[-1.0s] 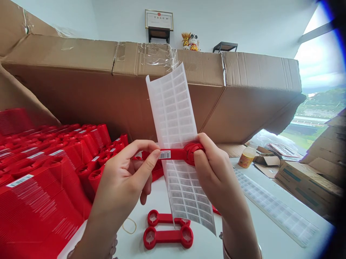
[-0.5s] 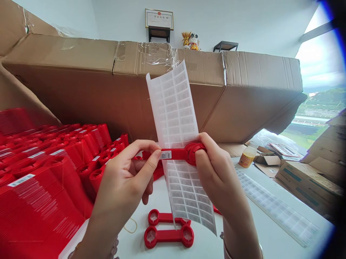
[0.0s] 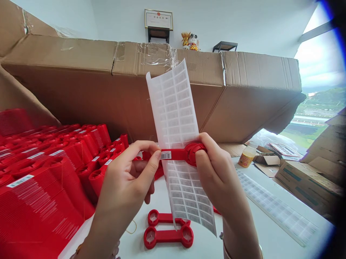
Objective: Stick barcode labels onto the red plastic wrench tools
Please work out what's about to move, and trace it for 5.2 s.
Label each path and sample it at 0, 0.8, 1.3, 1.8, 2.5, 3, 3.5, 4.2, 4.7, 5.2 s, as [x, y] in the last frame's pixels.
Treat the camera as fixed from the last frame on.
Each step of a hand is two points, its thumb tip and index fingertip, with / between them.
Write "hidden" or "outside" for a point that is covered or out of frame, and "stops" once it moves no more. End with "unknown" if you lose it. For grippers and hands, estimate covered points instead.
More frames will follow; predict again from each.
bunch of red plastic wrenches: [174, 154] [168, 145] [164, 145] [171, 148] [198, 144] [192, 143] [185, 146] [183, 150] stops
white barcode label sheet: [180, 142] [176, 139] [175, 138] [182, 140] [198, 133] [193, 136] [188, 137] [184, 138] stops
small barcode sticker: [165, 155] [162, 145] [161, 144] [174, 150] [207, 162] [201, 161] [197, 164] [197, 174] stops
small barcode sticker: hidden hidden hidden hidden hidden hidden [172, 184] [165, 184] stops
left hand: [163, 151]/[162, 156] [163, 142]/[143, 133] [152, 137]/[133, 134] [141, 134]/[138, 136] [176, 155]/[174, 158] [170, 161]/[172, 165] [170, 150]/[167, 157] [165, 149]/[164, 157] stops
right hand: [197, 148]/[198, 161] [190, 146]/[190, 154] [189, 144]/[189, 152] [196, 140]/[192, 145] [215, 133]/[213, 142] [208, 134]/[209, 144] [200, 136]/[203, 146] [199, 142]/[200, 152] stops

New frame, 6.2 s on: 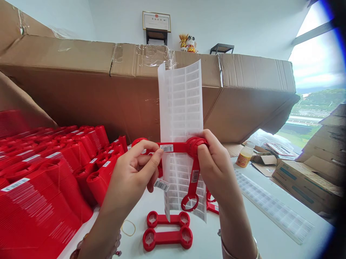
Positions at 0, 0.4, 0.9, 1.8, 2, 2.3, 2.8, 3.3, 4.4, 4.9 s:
white barcode label sheet: [183, 139] [180, 140] [180, 150] [182, 145] [182, 145] [182, 145] [182, 145] [182, 145] [179, 145] [176, 149]
small barcode sticker: [195, 176] [191, 176] [192, 173] [196, 177] [196, 178] [196, 178] [196, 179] [196, 181] [189, 168] [189, 177]
small barcode sticker: [167, 148] [164, 147] [163, 149] [166, 149] [167, 149] [166, 149] [166, 149] [165, 150] [165, 144] [160, 148]
small barcode sticker: [162, 185] [161, 175] [154, 185] [157, 189] [158, 190] [157, 189] [157, 190] [159, 188] [113, 129] [128, 132]
left hand: [160, 151]/[160, 158] [163, 145]/[159, 154] [158, 148]/[155, 158] [159, 150]/[160, 158] [159, 151]/[160, 159] [159, 151]/[160, 158] [159, 151]/[160, 159] [160, 152]/[160, 161] [130, 138]/[102, 141] [152, 143]/[127, 142]
right hand: [198, 144]/[197, 153] [193, 147]/[197, 157] [193, 142]/[192, 151] [197, 145]/[198, 153] [196, 145]/[198, 154] [196, 145]/[197, 154] [196, 146]/[198, 154] [196, 146]/[199, 156] [190, 141]/[192, 150] [189, 144]/[186, 152]

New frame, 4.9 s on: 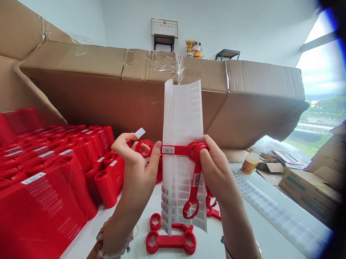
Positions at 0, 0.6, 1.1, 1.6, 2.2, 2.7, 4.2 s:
bunch of red plastic wrenches: [183, 154] [187, 156] [188, 156] [185, 155] [194, 156] [196, 161] [198, 167]
white barcode label sheet: [184, 151] [188, 150] [188, 151] [183, 149] [191, 154] [188, 147] [185, 145]
small barcode sticker: [168, 150] [173, 151] [172, 151] [169, 151] [182, 157] hidden hidden
small barcode sticker: [139, 133] [143, 134] [146, 135] [134, 133] [144, 136] [140, 134] [176, 158]
left hand: [161, 144]/[139, 142] [168, 146]/[141, 142] [169, 147]/[144, 142] [155, 142]/[129, 140] [151, 147]/[136, 141] [139, 138]/[128, 129] [172, 160]/[175, 160]
right hand: [197, 147]/[194, 155] [202, 147]/[201, 154] [202, 147]/[202, 155] [198, 148]/[198, 156] [204, 143]/[199, 147] [204, 145]/[202, 155] [202, 148]/[204, 160]

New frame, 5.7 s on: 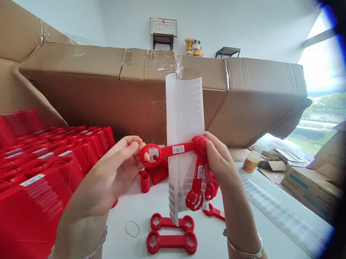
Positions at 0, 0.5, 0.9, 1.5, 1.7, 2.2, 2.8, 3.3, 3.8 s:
bunch of red plastic wrenches: [192, 160] [196, 166] [203, 155] [207, 153] [209, 152] [199, 166] [191, 172] stops
white barcode label sheet: [186, 144] [183, 151] [203, 141] [209, 133] [209, 140] [190, 153] [181, 156] stops
small barcode sticker: [178, 149] [192, 175] [200, 153] [200, 148] [203, 147] [190, 168] [182, 179] stops
small barcode sticker: hidden hidden hidden hidden hidden [180, 169] [172, 159] stops
small barcode sticker: hidden hidden hidden hidden hidden [172, 219] [165, 199] stops
left hand: [142, 142]/[141, 146] [147, 152]/[137, 143] [180, 173]/[177, 176] [189, 171]/[182, 175] [193, 176]/[184, 181] [181, 164]/[171, 177] [171, 155]/[165, 167] stops
right hand: [201, 140]/[198, 148] [201, 145]/[198, 153] [220, 136]/[215, 145] [226, 134]/[220, 142] [226, 134]/[221, 143] [206, 145]/[208, 156] [199, 150]/[201, 164] stops

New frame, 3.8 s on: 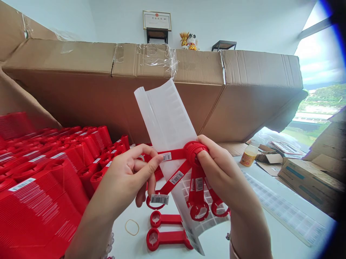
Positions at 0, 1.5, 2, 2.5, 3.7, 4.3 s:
bunch of red plastic wrenches: [186, 170] [179, 166] [181, 166] [188, 164] [189, 176] [188, 176]
white barcode label sheet: [176, 153] [174, 154] [177, 156] [181, 142] [174, 145] [173, 145]
small barcode sticker: [177, 178] [170, 170] [174, 172] [188, 172] hidden hidden
small barcode sticker: [165, 156] [160, 150] [164, 150] [174, 157] [182, 181] [180, 181]
small barcode sticker: [159, 199] [121, 123] [131, 135] [128, 133] [166, 159] [165, 159]
left hand: [164, 153]/[159, 165] [168, 150]/[131, 139] [146, 143]/[125, 139] [144, 150]/[119, 140] [165, 159]/[162, 160] [165, 158]/[162, 160]
right hand: [194, 146]/[196, 161] [188, 143]/[188, 157] [193, 144]/[194, 156] [198, 142]/[199, 151] [195, 148]/[194, 158] [193, 149]/[192, 160]

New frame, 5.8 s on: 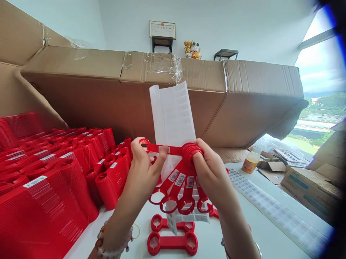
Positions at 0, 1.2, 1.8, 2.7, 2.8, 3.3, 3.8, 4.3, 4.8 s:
bunch of red plastic wrenches: [180, 171] [187, 172] [193, 156] [198, 172] [198, 171] [197, 169] [197, 168] [194, 159] [192, 159]
white barcode label sheet: [176, 147] [175, 145] [186, 135] [169, 203] stops
small barcode sticker: [164, 150] [166, 154] [181, 148] hidden hidden hidden hidden hidden hidden
left hand: [162, 143]/[149, 142] [174, 151]/[154, 145] [172, 152]/[156, 141] [188, 180]/[185, 179] [187, 166]/[193, 172] [196, 175]/[200, 173] [207, 200]/[202, 189] [188, 173]/[187, 162] [183, 166]/[188, 158]
right hand: [191, 149]/[192, 161] [193, 152]/[196, 162] [208, 144]/[199, 145] [204, 158]/[192, 155] [202, 158]/[192, 156] [196, 157]/[193, 160] [200, 152]/[194, 144] [207, 151]/[210, 151] [214, 136]/[226, 154]

